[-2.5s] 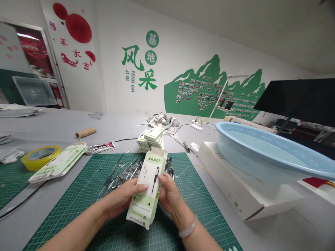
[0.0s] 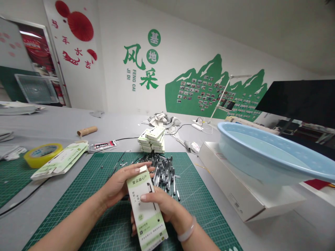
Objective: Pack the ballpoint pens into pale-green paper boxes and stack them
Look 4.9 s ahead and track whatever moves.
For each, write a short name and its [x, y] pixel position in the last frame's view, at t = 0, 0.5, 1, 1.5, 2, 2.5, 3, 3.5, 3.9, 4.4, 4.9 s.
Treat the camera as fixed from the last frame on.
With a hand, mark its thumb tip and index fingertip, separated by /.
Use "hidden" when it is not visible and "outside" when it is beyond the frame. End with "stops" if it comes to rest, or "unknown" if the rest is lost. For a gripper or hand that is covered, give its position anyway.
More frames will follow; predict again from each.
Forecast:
pale-green paper pen box: [146, 209] [147, 210] [149, 211] [153, 220] [143, 140] [145, 129] stops
pale-green paper pen box: [61, 159] [61, 159] [61, 159] [61, 159] [61, 159] [61, 159] [61, 159] [67, 155] [66, 156] [131, 168] [156, 187]
left hand: [141, 169]/[151, 163] [143, 170]/[152, 165] [143, 177]/[153, 166] [126, 208]/[148, 178] [128, 155]/[129, 138] [144, 132]/[139, 131] [142, 130]/[141, 132] [82, 157]/[77, 157] [65, 156]/[64, 158] [125, 159]/[130, 154] [158, 198]/[155, 171]
right hand: [144, 198]/[135, 201] [143, 197]/[135, 199] [146, 193]/[133, 200] [148, 205]/[138, 208] [165, 167]/[142, 186] [158, 174]/[140, 188] [156, 176]/[140, 188] [153, 180]/[138, 189] [151, 181]/[139, 187] [155, 179]/[150, 166] [157, 176]/[154, 169]

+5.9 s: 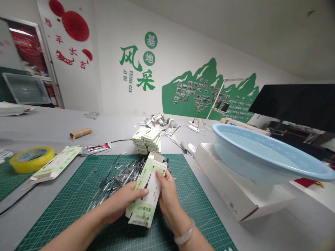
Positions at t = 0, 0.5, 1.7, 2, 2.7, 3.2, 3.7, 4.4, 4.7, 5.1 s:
pale-green paper pen box: [148, 190] [147, 193] [142, 208] [140, 213] [142, 213] [142, 213] [145, 214] [146, 213] [150, 203] [140, 139]
left hand: [150, 191]/[154, 190] [146, 181]/[148, 180] [131, 162]/[134, 157] [138, 170]/[147, 169] [138, 172]/[144, 168] [137, 174]/[145, 170] [141, 185]/[149, 169] [127, 191]/[135, 183] [121, 201]/[139, 172] [127, 153]/[126, 135]
right hand: [159, 170]/[158, 166] [156, 174]/[164, 161] [141, 198]/[131, 197] [139, 204]/[128, 206] [139, 204]/[130, 206] [139, 206]/[130, 203] [141, 200]/[132, 197] [152, 192]/[132, 198] [157, 179]/[137, 187] [162, 167]/[144, 175]

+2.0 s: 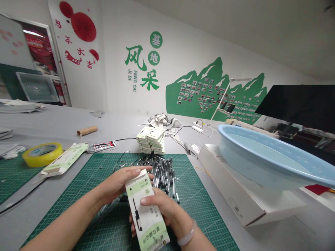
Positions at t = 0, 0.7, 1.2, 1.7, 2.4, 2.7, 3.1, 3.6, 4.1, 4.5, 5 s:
pale-green paper pen box: [147, 211] [148, 212] [148, 212] [150, 213] [152, 212] [155, 202] [145, 138] [148, 128] [149, 130] [152, 131] [148, 129]
left hand: [143, 169]/[152, 168] [143, 171]/[149, 167] [142, 173]/[149, 169] [145, 183]/[154, 169] [133, 189]/[139, 181] [126, 199]/[144, 170] [133, 151]/[131, 134] [146, 131]/[139, 129] [143, 126]/[145, 130] [148, 126]/[149, 129] [128, 129]/[128, 131]
right hand: [143, 203]/[133, 204] [144, 202]/[135, 204] [144, 204]/[135, 201] [146, 198]/[136, 195] [157, 192]/[137, 196] [162, 178]/[141, 186] [167, 167]/[148, 174] [160, 175]/[146, 178] [159, 176]/[145, 180] [159, 176]/[145, 180] [155, 179]/[143, 182]

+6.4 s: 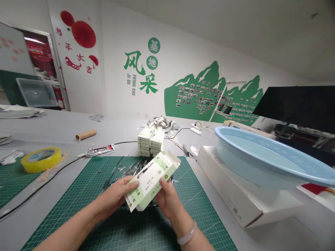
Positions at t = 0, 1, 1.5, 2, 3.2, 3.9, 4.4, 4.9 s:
pale-green paper pen box: [152, 181] [152, 192] [153, 196] [152, 183] [149, 207] [148, 209] [150, 214] [151, 217]
left hand: [141, 181]/[148, 183] [154, 209]/[161, 195] [155, 205]/[161, 205] [150, 202]/[148, 178] [144, 173]/[146, 168] [144, 172]/[148, 171] [145, 177]/[151, 172] [147, 177]/[152, 175]
right hand: [161, 179]/[156, 169] [158, 176]/[158, 170] [161, 173]/[161, 168] [149, 187]/[159, 164] [149, 185]/[153, 172] [149, 185]/[149, 175] [147, 196]/[133, 202] [146, 197]/[134, 202]

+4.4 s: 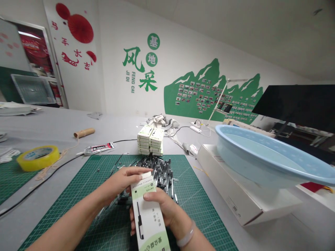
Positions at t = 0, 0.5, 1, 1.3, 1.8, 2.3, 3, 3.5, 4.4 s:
pale-green paper pen box: [149, 215] [150, 217] [152, 213] [153, 212] [153, 214] [153, 214] [157, 223] [123, 138] [134, 146]
left hand: [144, 177]/[151, 171] [146, 176]/[152, 174] [144, 176]/[153, 172] [144, 181]/[155, 171] [143, 191]/[157, 175] [144, 199]/[157, 173] [130, 213]/[158, 192] [123, 146]/[115, 141] [124, 153]/[124, 153]
right hand: [146, 196]/[132, 201] [146, 197]/[134, 202] [148, 201]/[138, 198] [150, 199]/[138, 194] [149, 210]/[139, 197] [149, 210]/[138, 200] [151, 194]/[133, 221] [159, 173]/[151, 174] [157, 173]/[153, 174]

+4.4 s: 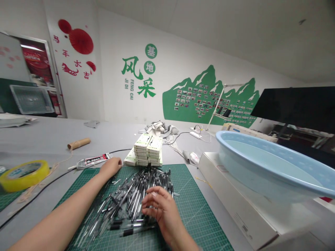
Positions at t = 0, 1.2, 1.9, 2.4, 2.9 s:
pale-green paper pen box: [143, 140] [143, 139] [143, 138] [132, 150] [133, 151]
left hand: [120, 165]/[120, 165] [141, 141]/[139, 144] [139, 140]/[136, 143] [127, 153]/[126, 155] [129, 151]/[127, 153]
right hand: [154, 192]/[150, 192] [152, 153]/[161, 142] [154, 153]/[158, 144] stops

